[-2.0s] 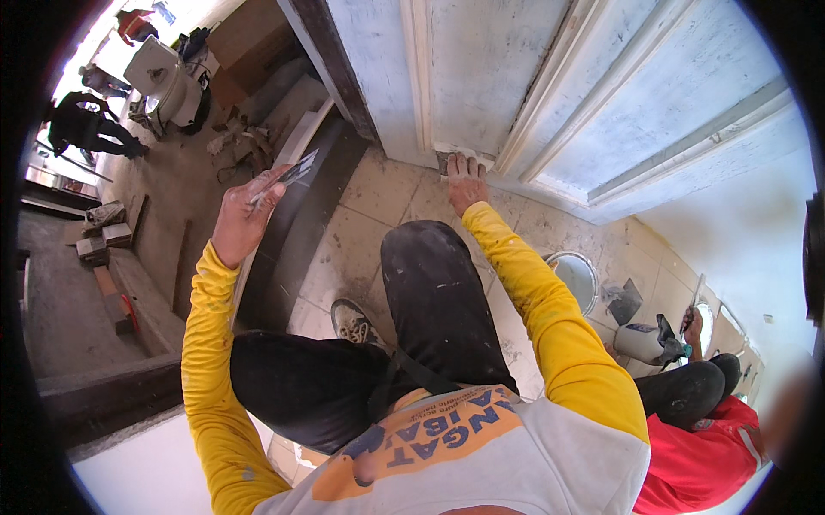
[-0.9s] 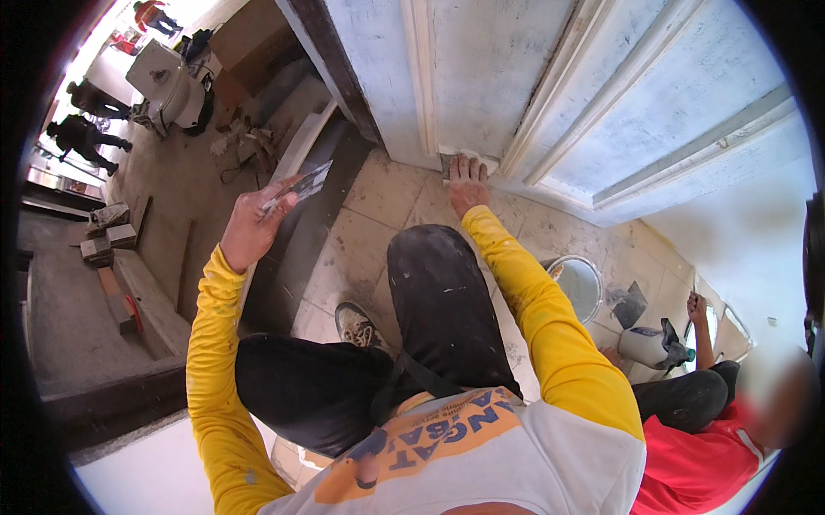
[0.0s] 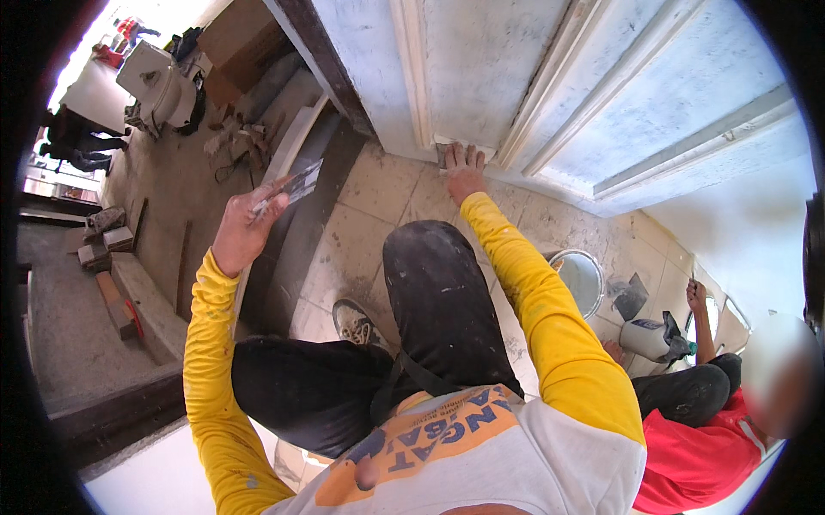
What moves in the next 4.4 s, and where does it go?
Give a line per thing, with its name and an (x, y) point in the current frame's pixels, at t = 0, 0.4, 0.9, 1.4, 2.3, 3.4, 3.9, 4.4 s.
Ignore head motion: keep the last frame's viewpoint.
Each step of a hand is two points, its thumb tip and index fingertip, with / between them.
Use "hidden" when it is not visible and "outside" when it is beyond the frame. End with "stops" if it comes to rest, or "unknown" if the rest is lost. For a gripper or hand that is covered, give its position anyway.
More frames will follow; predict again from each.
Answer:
metal putty scraper blade: (298, 184) (293, 184) (279, 168) (247, 193) (257, 192) (264, 196) (266, 195) (273, 191)
metal scraper blade with putty edge: (459, 154) (450, 170) (347, 201) (424, 176) (457, 146) (468, 162) (460, 158) (460, 150)
left hand: (287, 197)/(288, 182) (282, 190)/(285, 179) (254, 160)/(279, 137) (207, 185)/(227, 154) (224, 180)/(244, 160) (228, 183)/(249, 159) (230, 181)/(252, 157) (235, 181)/(256, 160)
right hand: (450, 171)/(450, 145) (451, 191)/(443, 166) (375, 217)/(347, 226) (438, 195)/(424, 175) (431, 140)/(438, 139) (448, 174)/(451, 152) stops

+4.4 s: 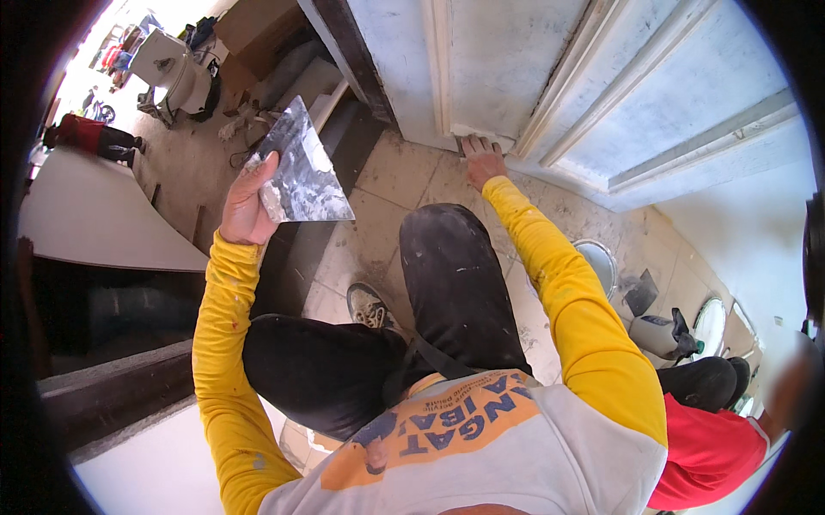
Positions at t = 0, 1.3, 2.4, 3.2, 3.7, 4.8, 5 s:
metal putty scraper blade: (303, 171) (298, 129) (288, 148) (290, 151) (288, 128) (264, 143) (260, 137)
metal scraper blade with putty edge: (480, 142) (493, 52) (481, 146) (475, 151) (405, 109) (357, 85) (353, 164)
left hand: (265, 160)/(287, 140) (288, 144)/(298, 126) (260, 150)/(271, 129) (262, 153)/(277, 132) (271, 153)/(279, 128) (227, 135)/(247, 105) (218, 129)/(243, 97)
right hand: (467, 164)/(465, 141) (518, 80)/(507, 52) (475, 165)/(468, 142) (472, 177)/(468, 152) (443, 103)/(413, 94) (358, 134)/(351, 102) (353, 173)/(349, 134)

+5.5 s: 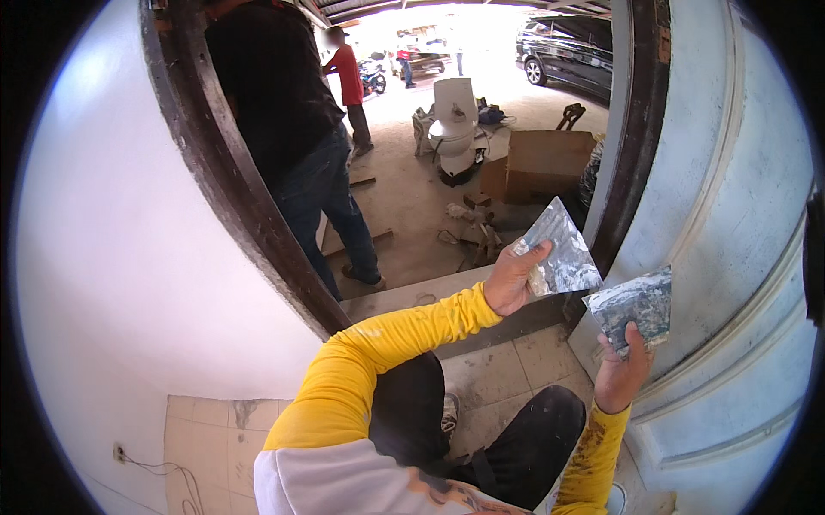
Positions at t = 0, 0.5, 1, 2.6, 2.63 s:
metal putty scraper blade: (557, 254) (557, 249) (565, 308) (536, 271) (540, 268)
metal scraper blade with putty edge: (634, 310) (599, 312) (647, 296) (602, 378) (606, 377)
left hand: (546, 244)/(558, 234) (547, 261)/(555, 248) (553, 311)/(567, 301) (532, 284)/(528, 278) (534, 284)/(529, 276)
right hand: (627, 331)/(637, 317) (601, 332)/(601, 321) (657, 322)/(656, 303) (589, 386)/(601, 368) (590, 385)/(602, 369)

